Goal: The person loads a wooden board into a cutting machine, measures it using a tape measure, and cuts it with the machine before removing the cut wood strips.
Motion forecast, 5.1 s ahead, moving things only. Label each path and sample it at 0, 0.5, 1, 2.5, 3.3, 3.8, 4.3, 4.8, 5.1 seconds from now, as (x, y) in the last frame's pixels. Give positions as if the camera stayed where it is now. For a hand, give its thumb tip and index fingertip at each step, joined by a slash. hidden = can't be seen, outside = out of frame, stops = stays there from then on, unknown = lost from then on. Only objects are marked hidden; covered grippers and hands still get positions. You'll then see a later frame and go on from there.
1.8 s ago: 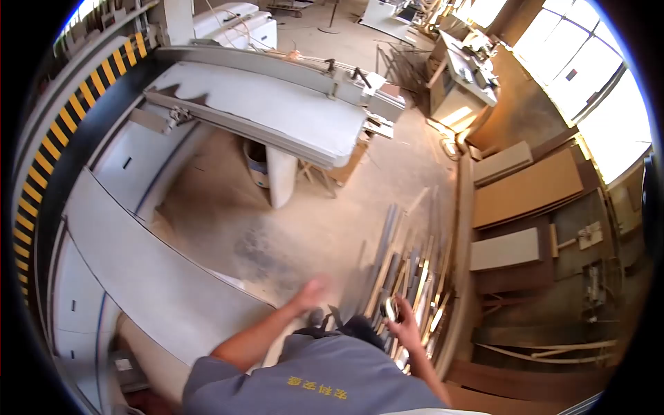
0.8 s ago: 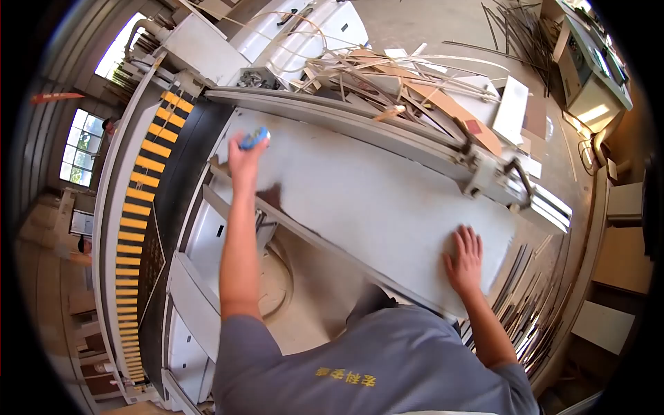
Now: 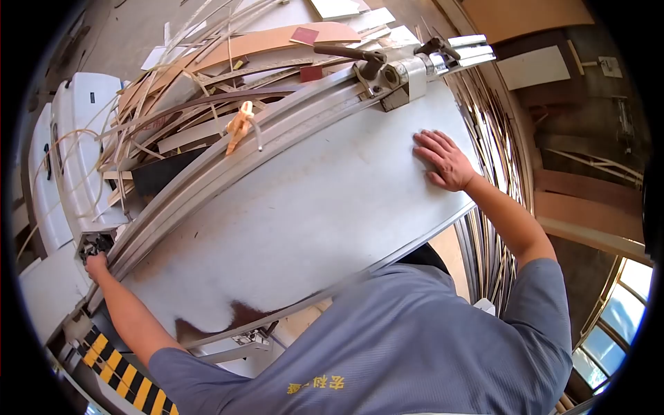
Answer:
left hand: (101, 254)/(91, 256) (180, 289)/(157, 287) (326, 338)/(306, 341) (271, 406)/(267, 410) (183, 373)/(174, 370) (190, 375)/(181, 374) (266, 405)/(265, 405) (271, 408)/(265, 409) (273, 405)/(268, 406)
right hand: (431, 171)/(416, 146) (440, 166)/(427, 145) (436, 165)/(425, 147) (219, 334)/(201, 331) (200, 330)/(185, 316) (207, 333)/(186, 326) (208, 338)/(190, 335) (205, 322)/(190, 317) (205, 315)/(190, 309)

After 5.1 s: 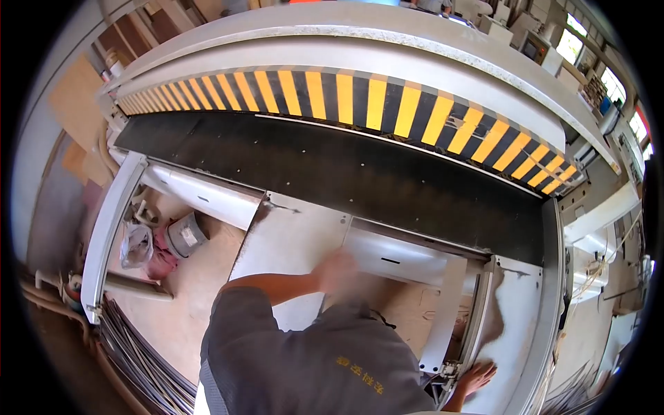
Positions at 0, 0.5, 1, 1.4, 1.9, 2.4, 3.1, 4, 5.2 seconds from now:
right hand: (481, 365)/(494, 363) (481, 367)/(495, 365) (481, 367)/(495, 366) (482, 368)/(496, 367) (483, 368)/(497, 368) (484, 369)/(499, 368) (486, 370)/(500, 369) (533, 315)/(543, 318) outside

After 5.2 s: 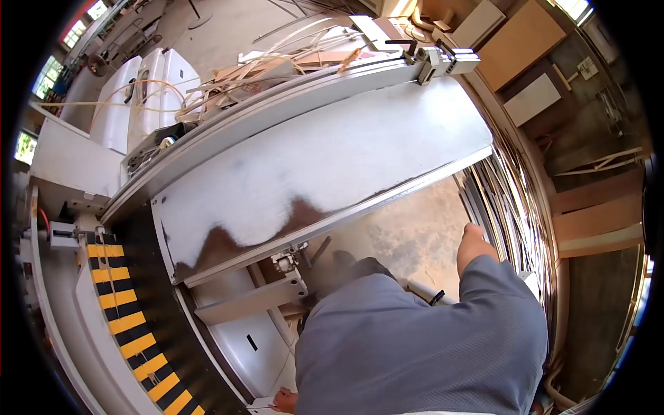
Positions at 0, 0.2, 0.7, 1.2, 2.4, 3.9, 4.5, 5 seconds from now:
long thin wood strip: hidden hidden hidden hidden hidden hidden (241, 333) (282, 361)
left hand: (281, 388)/(285, 392) (281, 389)/(286, 393) (280, 390)/(283, 394) (277, 395)/(275, 397) (230, 408)/outside (173, 358)/(167, 365) (256, 368)/(245, 372) outside
right hand: (464, 212)/(471, 218) (461, 171)/(472, 174) (370, 139)/(381, 116) (231, 231)/(219, 209) (227, 232)/(216, 213) (228, 231)/(216, 213) (228, 206)/(224, 184) (312, 159)/(309, 159)

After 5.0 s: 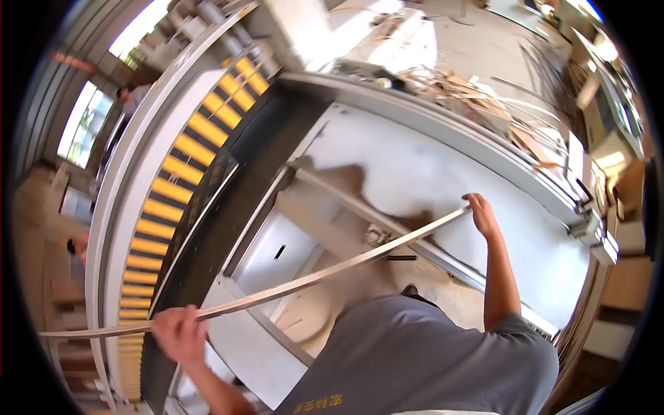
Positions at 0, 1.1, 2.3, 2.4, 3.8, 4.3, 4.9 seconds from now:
black board with gold TRX lettering: (199, 207) hidden hidden hidden (169, 308) (166, 306) (169, 300)
long thin wood strip: (290, 287) (551, 109) hidden hidden hidden hidden hidden
left hand: (197, 315)/(190, 307) (316, 259)/(312, 240) (208, 289)/(194, 288) (207, 291)/(193, 289) (195, 361)/(186, 362) (184, 330)/(176, 335) (200, 332)/(187, 333)
right hand: (467, 203)/(464, 201) (582, 116)/(582, 113) (404, 191)/(414, 176) (404, 191)/(416, 176) (392, 182)/(403, 170) (214, 258)/(205, 252) (229, 274)/(221, 255)

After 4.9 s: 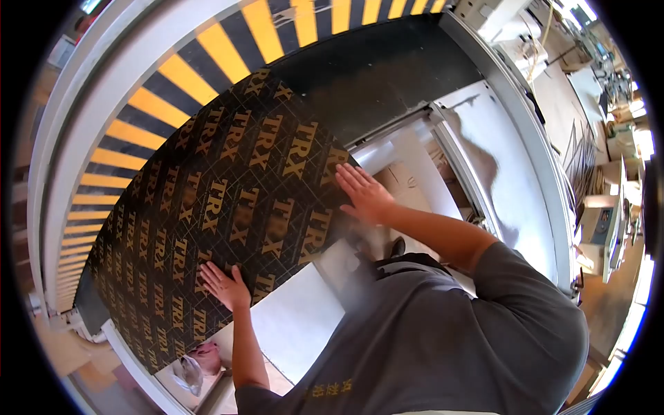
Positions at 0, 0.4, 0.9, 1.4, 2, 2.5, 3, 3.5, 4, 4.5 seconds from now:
black board with gold TRX lettering: (213, 218) (219, 226) (206, 280) (207, 307) (213, 294) (227, 290) (235, 255) (235, 237) (230, 258) (197, 351)
left hand: (232, 265)/(207, 262) (257, 257)/(229, 245) (267, 270)/(243, 249) (266, 279)/(247, 254) (226, 317)/(209, 301) (223, 302)/(208, 290) (218, 281)/(204, 266) (217, 266)/(206, 252) (215, 275)/(201, 260) (256, 366)/(251, 363)
right hand: (343, 205)/(340, 172) (462, 202)/(477, 189) (423, 327)/(448, 322) (393, 364)/(418, 362) (400, 381)/(421, 381) (399, 388)/(416, 389) (398, 378)/(414, 379) (396, 376)/(413, 375) (395, 377)/(412, 379) (387, 394)/(406, 396)

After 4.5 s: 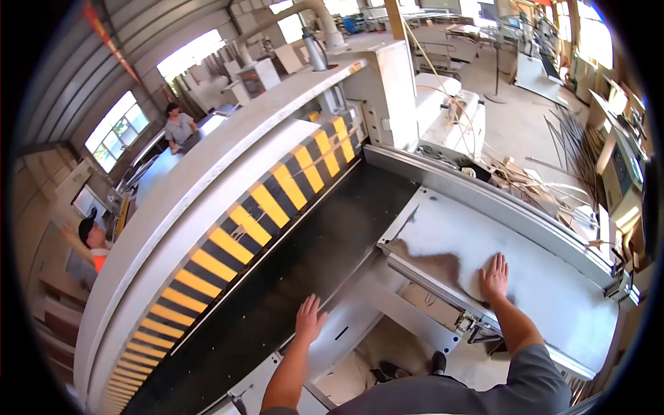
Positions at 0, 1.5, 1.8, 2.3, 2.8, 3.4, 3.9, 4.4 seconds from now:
left hand: (323, 320)/(316, 304) (289, 391)/(284, 382) stops

